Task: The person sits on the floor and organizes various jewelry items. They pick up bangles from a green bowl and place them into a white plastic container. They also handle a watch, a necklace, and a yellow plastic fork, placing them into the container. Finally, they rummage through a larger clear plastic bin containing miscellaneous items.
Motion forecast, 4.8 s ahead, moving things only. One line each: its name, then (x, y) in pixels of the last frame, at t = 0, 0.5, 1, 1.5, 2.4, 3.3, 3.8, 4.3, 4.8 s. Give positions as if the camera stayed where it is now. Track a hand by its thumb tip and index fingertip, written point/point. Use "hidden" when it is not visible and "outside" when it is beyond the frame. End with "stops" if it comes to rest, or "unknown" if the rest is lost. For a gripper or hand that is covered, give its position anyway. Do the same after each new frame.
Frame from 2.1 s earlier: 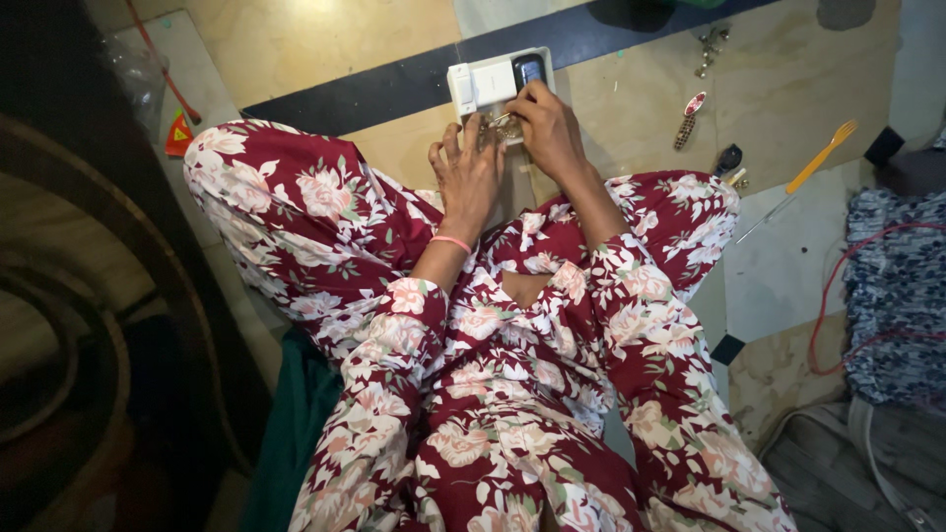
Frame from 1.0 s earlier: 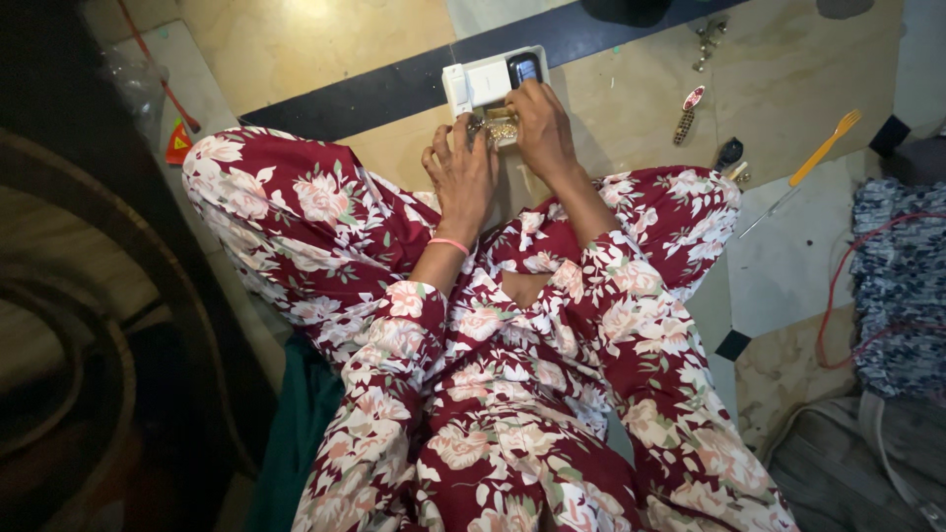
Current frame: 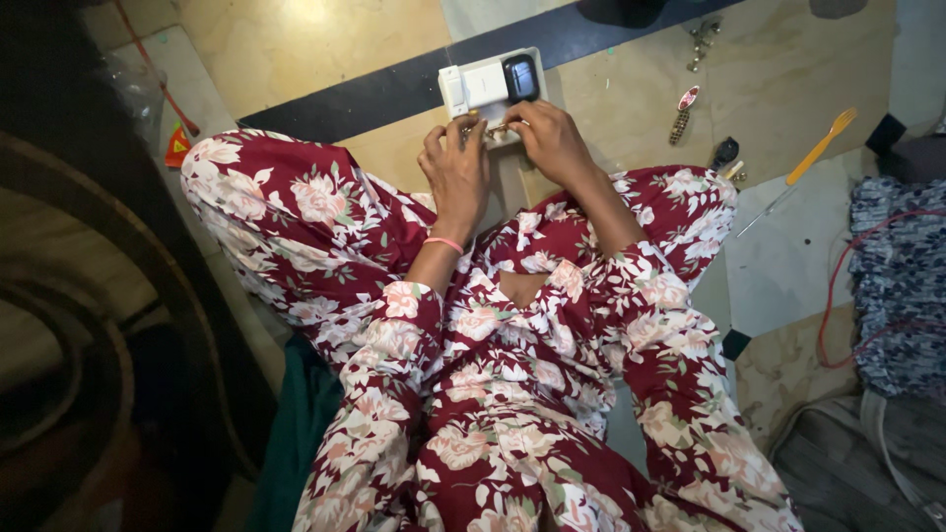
left hand: (483, 153)/(483, 122) (502, 153)/(493, 135) (507, 157)/(496, 147) (505, 154)/(480, 118) (505, 154)/(465, 99) (444, 124)/(440, 113) (443, 123)/(439, 111) (441, 126)/(438, 113) (484, 138)/(476, 123)
right hand: (514, 125)/(512, 119) (518, 113)/(515, 106) (518, 116)/(515, 107) (519, 124)/(513, 116) (501, 142)/(500, 134) (499, 126)/(496, 121) (514, 122)/(510, 112) (497, 124)/(501, 114) (580, 105)/(587, 114)

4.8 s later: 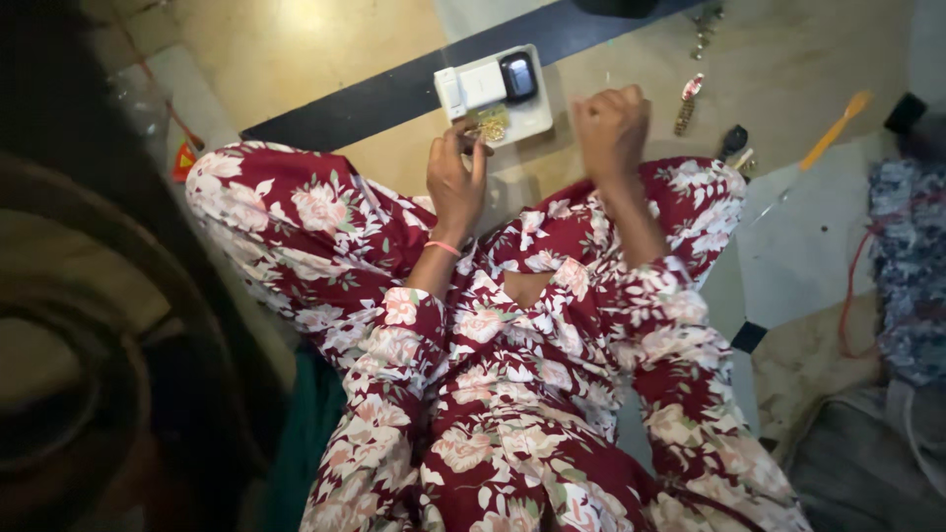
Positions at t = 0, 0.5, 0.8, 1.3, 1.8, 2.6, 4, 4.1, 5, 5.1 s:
metal dangling earrings: (704, 30) (704, 30) (704, 30) (716, 29) (599, 100) (536, 110) stops
beaded gold hair clip: (683, 117) (683, 117) (683, 117) (683, 117) (683, 117) (683, 117) (680, 112) (678, 119) (547, 118) (537, 118)
left hand: (480, 140)/(471, 124) (504, 149)/(497, 146) (507, 147)/(501, 140) (494, 137)/(489, 132) (483, 130)/(477, 127) (483, 130)/(475, 126) (483, 133)/(476, 129) (484, 133)/(476, 131) (449, 139)/(431, 121) (446, 141)/(431, 122)
right hand: (577, 102)/(584, 110) (714, 89)/(717, 90) (729, 40)/(742, 15) (749, 18)/(770, 1) (617, 92)/(628, 86) (543, 106)/(549, 99) (707, 90)/(707, 91) (694, 109)/(702, 115) (554, 129)/(554, 111) (551, 129)/(543, 110)

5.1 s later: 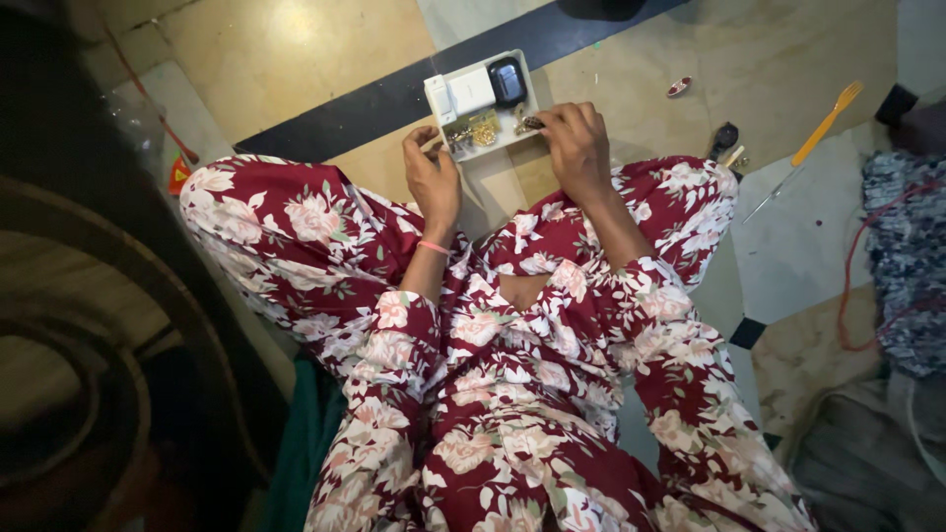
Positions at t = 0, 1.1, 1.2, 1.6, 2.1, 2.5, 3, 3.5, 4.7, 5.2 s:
beaded gold hair clip: (532, 123) (515, 131) stops
red and white hair clip: (678, 87) (678, 87) (682, 87) (692, 84) (610, 75) (514, 116) (516, 121) stops
black wristwatch: (726, 137) (726, 137) (726, 137) (726, 137) (726, 137) (726, 137) (726, 137) (726, 137) (730, 117) (539, 144)
left hand: (442, 148)/(427, 130) (448, 150)/(435, 131) (455, 149)/(443, 126) (521, 170)/(519, 131) (519, 168)/(511, 132) (501, 159)/(493, 127) (501, 158)/(493, 130) (504, 169)/(506, 135) (685, 198)/(690, 171) (519, 175)/(519, 160)
right hand: (545, 133)/(537, 116) (597, 97)/(589, 87) (652, 94)/(648, 83) (693, 83)/(708, 89) (619, 91)/(621, 83) (523, 113)/(520, 110) (522, 118)/(519, 115) (604, 121)/(599, 113) (727, 121)/(748, 122) (543, 157)/(552, 145)

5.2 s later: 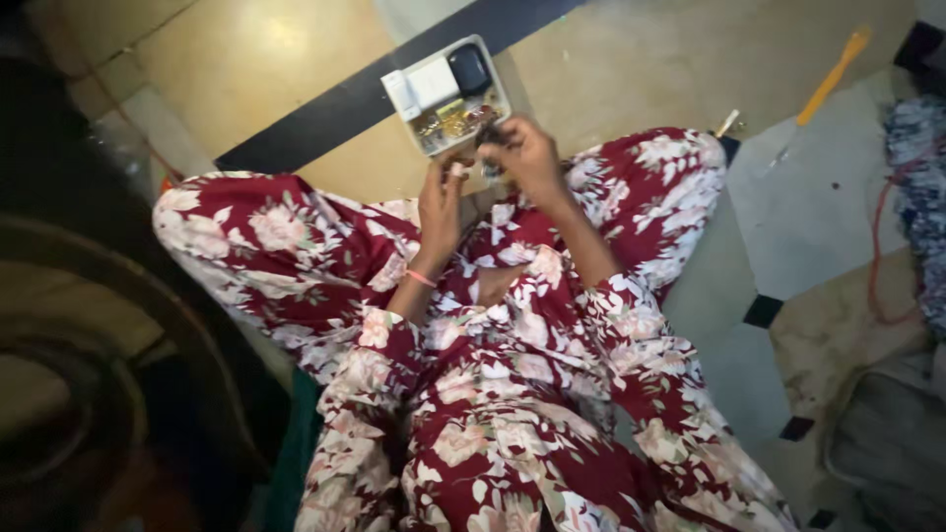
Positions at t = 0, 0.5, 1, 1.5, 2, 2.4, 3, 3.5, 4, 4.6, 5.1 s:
black wristwatch: (489, 137) (450, 158) (437, 88) (453, 65) (453, 66) (445, 66) (403, 85) (399, 84) (409, 83) stops
left hand: (462, 172)/(462, 157) (439, 157)/(431, 146) (427, 90)/(416, 75) (442, 49)/(434, 28) (437, 49)/(435, 43) (381, 73)/(375, 61) (366, 101)/(362, 92) (380, 109)/(366, 79) (408, 124)/(398, 90) (631, 195)/(643, 171) (711, 206)/(729, 179)
right hand: (489, 150)/(498, 137) (470, 172)/(467, 154) (472, 81)/(472, 71) (469, 84)/(476, 75) (468, 98)/(469, 68) (450, 90)/(460, 49) (417, 101)/(393, 71) (435, 88)/(422, 36) (449, 80)/(437, 48) (695, 175)/(718, 162) (701, 131)/(706, 144)

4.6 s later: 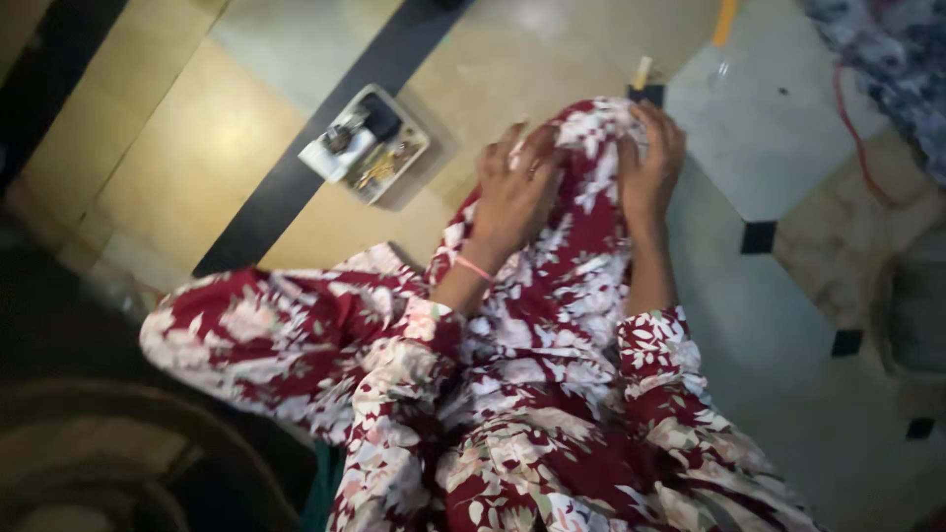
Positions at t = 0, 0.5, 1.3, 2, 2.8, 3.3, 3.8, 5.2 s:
small yellow and white tube: (643, 72) (630, 71) (418, 168) (403, 158) (396, 120) (401, 110) stops
small metal trinket: (656, 77) (656, 77) (656, 77) (656, 77) (656, 77) (656, 77) (656, 77) (685, 55)
left hand: (560, 177)/(561, 151) (645, 157)/(652, 126) (361, 236)/(347, 219) (348, 211)/(326, 204) (341, 210)/(317, 201) (342, 209)/(317, 202) (407, 201)/(378, 174) (624, 166)/(620, 138)
right hand: (619, 133)/(634, 113) (625, 82)/(636, 91) (425, 179)/(433, 172) (397, 165)/(394, 156) (375, 147)/(379, 138) (372, 143)/(378, 123) (571, 115)/(570, 107) (694, 61)/(690, 52)

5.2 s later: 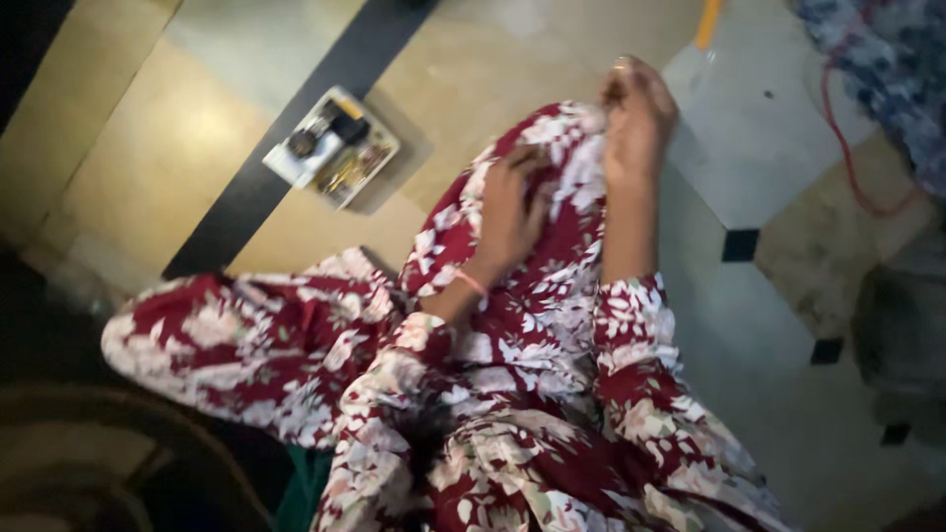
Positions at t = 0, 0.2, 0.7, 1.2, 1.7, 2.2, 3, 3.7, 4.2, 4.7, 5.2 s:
small metal trinket: (621, 66) (499, 120) (365, 231) (349, 205) (332, 176) (319, 189) hidden hidden hidden hidden hidden
thin metal tool: (701, 71) (701, 71) (701, 71) (701, 71) (701, 71) (701, 71) (701, 71) (701, 71) (701, 71) (656, 91) (565, 64)
left hand: (549, 188)/(542, 159) (380, 228)/(366, 203) (292, 241)/(269, 230) (301, 235)/(277, 226) (305, 238)/(278, 227) (299, 241)/(278, 229) (295, 242)/(274, 229) (297, 241)/(273, 229) (397, 218)/(390, 201) (606, 200)/(613, 171) (495, 225)/(494, 198)
right hand: (629, 74)/(626, 63) (516, 121)/(506, 117) (363, 208)/(341, 211) (359, 227)/(353, 237) (339, 178)/(333, 180) (325, 193)/(311, 182) (337, 169)/(322, 155) (370, 164)/(362, 155) (591, 153)/(593, 142) (644, 129)/(649, 133) (567, 124)/(576, 113)

